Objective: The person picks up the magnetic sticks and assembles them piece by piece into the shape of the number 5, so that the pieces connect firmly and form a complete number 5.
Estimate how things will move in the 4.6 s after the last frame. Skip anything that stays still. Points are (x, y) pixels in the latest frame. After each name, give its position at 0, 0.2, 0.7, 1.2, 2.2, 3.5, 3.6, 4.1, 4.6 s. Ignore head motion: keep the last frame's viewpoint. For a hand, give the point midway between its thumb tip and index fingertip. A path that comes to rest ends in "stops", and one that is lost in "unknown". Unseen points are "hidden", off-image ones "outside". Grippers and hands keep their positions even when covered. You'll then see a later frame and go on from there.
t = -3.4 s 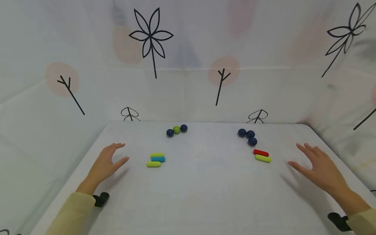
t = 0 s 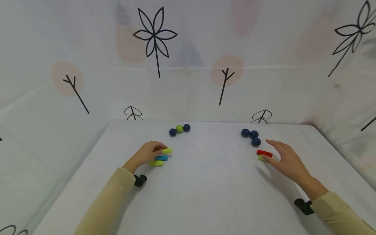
lime green magnetic stick: (166, 151) (170, 151) (180, 154) (192, 160) (209, 169) stops
dark blue magnetic ball: (256, 142) (256, 142) (256, 142) (256, 142) (255, 141) (255, 143) (254, 144) (244, 149) (234, 158)
left hand: (170, 151) (173, 151) (183, 154) (195, 160) (212, 168) unknown
right hand: (270, 150) (269, 149) (268, 148) (264, 145) (261, 140) (260, 145) (259, 145) (250, 151) (240, 160)

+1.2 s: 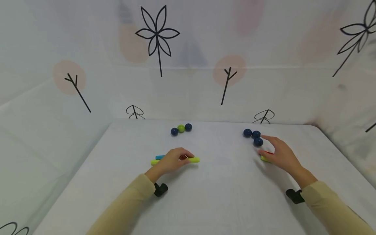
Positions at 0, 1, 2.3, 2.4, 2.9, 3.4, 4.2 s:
lime green magnetic stick: (193, 160) (211, 169) stops
dark blue magnetic ball: (258, 142) (258, 142) (257, 144) (256, 144) (246, 150) (236, 159) (227, 169)
left hand: (197, 160) (214, 169) unknown
right hand: (267, 145) (264, 140) (262, 145) (261, 145) (252, 151) (242, 161) (232, 171)

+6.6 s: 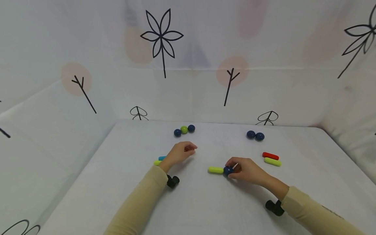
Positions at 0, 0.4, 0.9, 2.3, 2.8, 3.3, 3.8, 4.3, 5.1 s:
dark blue magnetic ball: (177, 133) (177, 133) hidden (178, 134) (186, 140) (196, 150) (201, 161) (203, 166) (204, 167)
left hand: (201, 151) (194, 144) (188, 136) (183, 133) (192, 139) (202, 149) (206, 161) (209, 166) (210, 164)

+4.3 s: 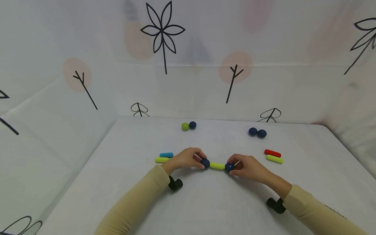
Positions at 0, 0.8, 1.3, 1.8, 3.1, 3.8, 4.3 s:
right hand: (234, 170) (234, 168) (235, 168) (238, 167) (261, 165) (277, 162) (280, 160)

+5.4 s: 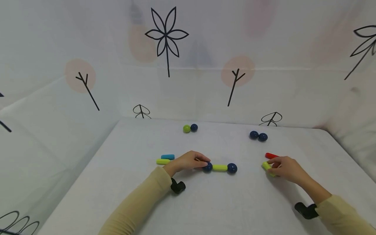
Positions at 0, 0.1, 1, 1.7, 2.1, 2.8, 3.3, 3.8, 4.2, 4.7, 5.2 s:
lime green magnetic stick: (269, 168) (267, 169) (250, 168) (235, 172) (224, 175) (213, 177) stops
right hand: (275, 169) (273, 169) (255, 169) (240, 172) (229, 175) (218, 177) (217, 176) (222, 176) (234, 173) (250, 168) (261, 160)

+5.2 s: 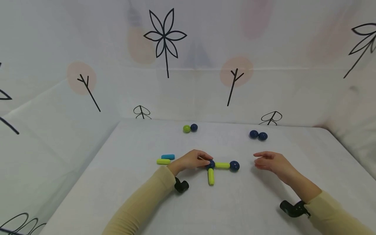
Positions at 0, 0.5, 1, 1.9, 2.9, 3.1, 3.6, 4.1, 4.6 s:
dark blue magnetic ball: (263, 136) (263, 136) (263, 136) (262, 136) (260, 141) (257, 144) (249, 150) (239, 156) (227, 167)
right hand: (260, 159) (268, 151) (269, 139) (271, 137) (265, 144) (262, 146) (254, 151) (244, 158) (232, 169)

